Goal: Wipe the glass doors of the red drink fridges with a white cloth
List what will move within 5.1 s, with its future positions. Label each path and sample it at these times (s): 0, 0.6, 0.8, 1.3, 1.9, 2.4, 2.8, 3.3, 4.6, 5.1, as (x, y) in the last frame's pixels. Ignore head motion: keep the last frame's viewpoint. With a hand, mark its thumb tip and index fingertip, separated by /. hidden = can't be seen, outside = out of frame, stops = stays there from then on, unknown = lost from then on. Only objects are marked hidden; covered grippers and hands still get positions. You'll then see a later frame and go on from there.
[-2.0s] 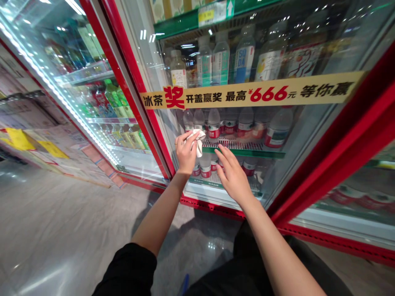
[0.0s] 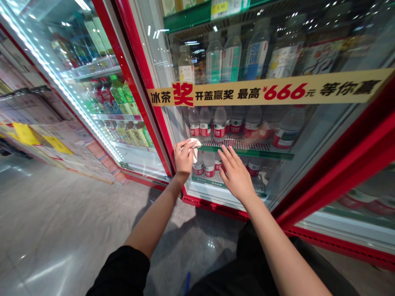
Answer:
white cloth: (194, 147) (189, 148) (184, 140) (181, 140) (174, 137) (176, 144) (181, 139) (185, 141) (196, 150) (199, 146)
left hand: (190, 147)/(195, 142) (186, 147)/(190, 143) (181, 139)/(183, 133) (177, 140)/(180, 134) (171, 137)/(172, 131) (173, 144)/(175, 139) (177, 138)/(179, 133) (180, 140)/(182, 135) (192, 150)/(195, 146) (195, 145)/(197, 139)

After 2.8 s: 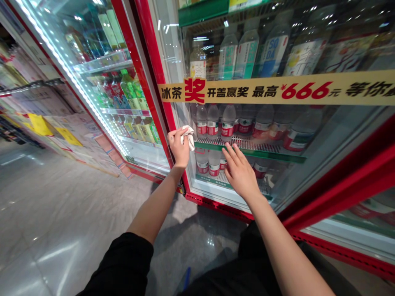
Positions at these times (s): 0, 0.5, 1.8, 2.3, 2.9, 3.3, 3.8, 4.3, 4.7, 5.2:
white cloth: (188, 136) (192, 138) (202, 148) (206, 143) (212, 145) (206, 141) (211, 145) (214, 152) (231, 142) (227, 143)
left hand: (184, 135)/(186, 130) (187, 137)/(190, 132) (198, 148)/(202, 143) (202, 143)/(205, 137) (207, 145)/(213, 140) (203, 140)/(207, 135) (207, 145)/(212, 141) (213, 151)/(219, 148) (227, 143)/(235, 138) (224, 143)/(230, 139)
right hand: (226, 166)/(221, 147) (227, 166)/(221, 147) (229, 167)/(224, 150) (229, 167)/(224, 148) (231, 167)/(225, 149) (231, 167)/(226, 149) (234, 168)/(229, 148) (238, 168)/(234, 148) (245, 167)/(243, 146) (247, 167)/(244, 148)

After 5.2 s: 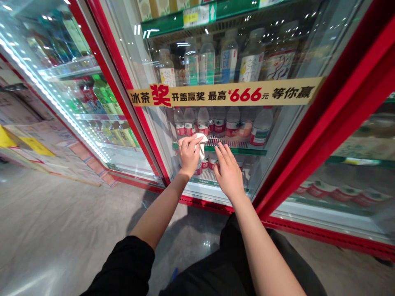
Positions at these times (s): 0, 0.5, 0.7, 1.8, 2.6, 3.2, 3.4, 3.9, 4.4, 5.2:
white cloth: (199, 142) (200, 146) (211, 141) (218, 143) (237, 148) (254, 149) (246, 154) (266, 156) (275, 151) (263, 157)
left hand: (196, 143)/(202, 138) (196, 145)/(202, 141) (207, 141)/(214, 137) (213, 142)/(218, 136) (234, 150)/(238, 142) (252, 150)/(259, 143) (245, 153)/(250, 148) (263, 160)/(273, 154) (275, 156)/(285, 150) (259, 161)/(271, 156)
right hand: (217, 163)/(213, 146) (224, 163)/(220, 146) (225, 163)/(221, 147) (248, 167)/(245, 151) (258, 167)/(255, 150) (272, 169)/(268, 153) (277, 170)/(273, 154) (292, 173)/(289, 154) (291, 177)/(290, 158) (297, 174)/(293, 157)

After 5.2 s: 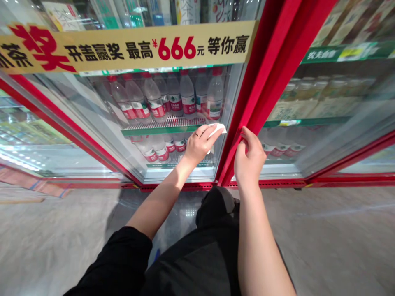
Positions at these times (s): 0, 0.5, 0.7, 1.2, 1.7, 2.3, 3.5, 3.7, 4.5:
white cloth: (217, 131) (212, 129) (212, 120) (194, 122) (188, 124) (183, 126) (173, 126) (180, 123) (192, 133)
left hand: (213, 136)/(224, 129) (208, 135)/(218, 128) (206, 127)/(217, 117) (189, 127)/(199, 118) (184, 129)/(193, 120) (179, 130)/(187, 122) (171, 129)/(179, 121) (177, 127)/(185, 119) (190, 139)/(197, 132)
right hand: (243, 143)/(240, 127) (239, 143)/(232, 127) (231, 142)/(223, 128) (214, 144)/(207, 129) (208, 146)/(201, 130) (204, 148)/(197, 129) (199, 147)/(192, 128) (197, 147)/(190, 128) (202, 146)/(197, 130)

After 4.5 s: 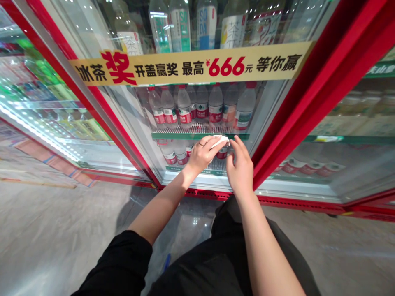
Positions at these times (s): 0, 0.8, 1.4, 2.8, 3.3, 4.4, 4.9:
white cloth: (220, 141) (213, 138) (205, 136) (195, 134) (194, 135) (205, 139) (199, 136)
left hand: (218, 147)/(226, 142) (209, 140)/(217, 135) (201, 138)/(209, 133) (191, 136)/(198, 131) (190, 137)/(197, 133) (203, 141)/(210, 136) (195, 138)/(202, 133)
right hand: (231, 155)/(226, 140) (231, 154)/(228, 137) (228, 155)/(224, 138) (220, 155)/(215, 138) stops

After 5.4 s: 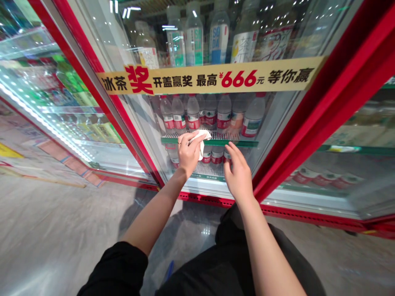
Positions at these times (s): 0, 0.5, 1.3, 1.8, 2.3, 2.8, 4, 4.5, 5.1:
white cloth: (201, 138) (201, 139) (204, 138) (206, 138) (208, 137) (210, 139) (233, 143) (249, 147) (264, 149)
left hand: (198, 139)/(205, 136) (199, 139)/(205, 136) (201, 141)/(208, 137) (201, 140)/(209, 136) (205, 140)/(213, 135) (207, 142)/(215, 137) (230, 146)/(238, 142) (245, 150)/(254, 146) (259, 155)/(269, 150)
right hand: (227, 162)/(222, 144) (227, 161)/(222, 145) (227, 161)/(223, 145) (227, 161)/(223, 145) (228, 161)/(223, 145) (228, 161)/(224, 145) (253, 161)/(250, 144) (276, 163)/(273, 147) (294, 168)/(289, 152)

